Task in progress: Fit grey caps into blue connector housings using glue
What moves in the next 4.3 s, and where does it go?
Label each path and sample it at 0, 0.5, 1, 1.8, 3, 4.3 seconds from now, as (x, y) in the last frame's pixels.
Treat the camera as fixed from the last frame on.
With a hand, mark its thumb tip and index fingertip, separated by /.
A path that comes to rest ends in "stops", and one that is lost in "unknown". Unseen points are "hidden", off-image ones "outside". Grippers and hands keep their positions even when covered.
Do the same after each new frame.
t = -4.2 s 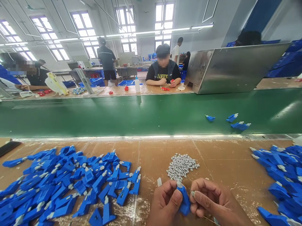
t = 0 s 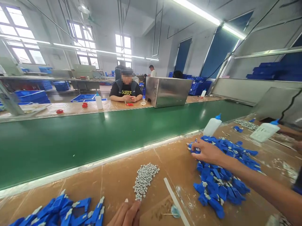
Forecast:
blue connector housing: hidden (199, 185) (193, 200) (144, 214) (143, 215) (151, 220)
right hand: (188, 150)/(188, 147) (201, 184)/(197, 178) (202, 202)/(189, 199) outside outside (158, 203)/(155, 211)

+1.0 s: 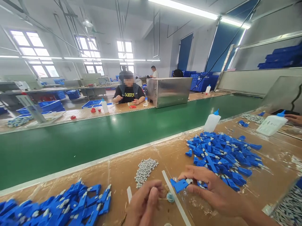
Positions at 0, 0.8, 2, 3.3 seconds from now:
blue connector housing: (180, 185) (143, 197) (142, 197) (148, 202)
right hand: (185, 185)/(178, 184) outside outside (153, 188)/(151, 194)

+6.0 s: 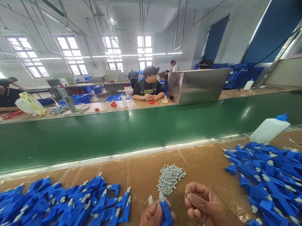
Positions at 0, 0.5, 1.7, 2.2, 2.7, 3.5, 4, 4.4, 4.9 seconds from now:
blue connector housing: hidden (174, 223) outside hidden hidden hidden hidden hidden hidden
blue connector housing: (231, 169) (231, 169) (231, 169) (216, 186) (187, 220) (168, 224) outside outside outside
small grey cap: (188, 196) (178, 216) hidden hidden hidden hidden hidden hidden hidden
thin wooden glue stick: hidden hidden hidden hidden hidden hidden outside (186, 213) (187, 218)
right hand: (187, 194)/(186, 195) (180, 215)/(180, 223) outside unknown

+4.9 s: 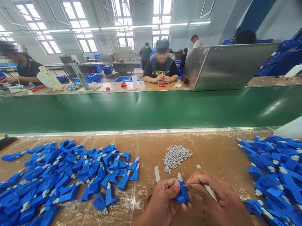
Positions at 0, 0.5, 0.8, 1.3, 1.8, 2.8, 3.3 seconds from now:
blue connector housing: (182, 191) (181, 190) (180, 190) (178, 189) (184, 200) (174, 189) (176, 187)
small grey cap: hidden hidden hidden hidden hidden (189, 170) (186, 181)
thin wooden glue stick: (190, 185) outside hidden hidden hidden hidden hidden
left hand: (181, 181)/(185, 192) (183, 180)/(187, 189) (180, 179)/(184, 187) (175, 179)/(183, 186) (181, 189)/(189, 198) (172, 178)/(181, 186) (174, 180)/(184, 187)
right hand: (191, 181)/(189, 191) outside/(210, 223) (195, 170)/(191, 173) (181, 161)/(179, 169) (180, 166)/(179, 173) (189, 168)/(188, 169) (185, 180)/(185, 184)

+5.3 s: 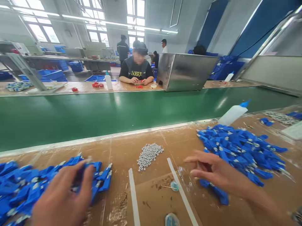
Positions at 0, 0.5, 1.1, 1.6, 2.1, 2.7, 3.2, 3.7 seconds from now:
blue connector housing: (204, 183) (201, 174) (153, 182) (140, 182) (150, 186) (154, 189) (154, 191) (149, 188)
thin wooden glue stick: hidden hidden hidden hidden (172, 205) (157, 179) (158, 181) outside
right hand: (188, 175)/(182, 167) (199, 180)/(195, 175) (171, 200)/(168, 198) unknown

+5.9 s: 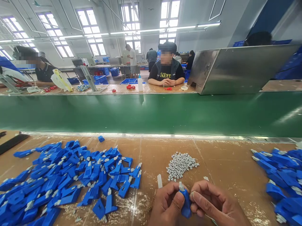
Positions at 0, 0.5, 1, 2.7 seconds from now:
blue connector housing: (184, 202) (186, 204) (188, 207) hidden
small grey cap: (193, 194) (193, 197) (193, 201) hidden
left hand: (182, 193)/(192, 201) (185, 197)/(193, 204) (188, 199)/(193, 206) (217, 207)/(212, 183)

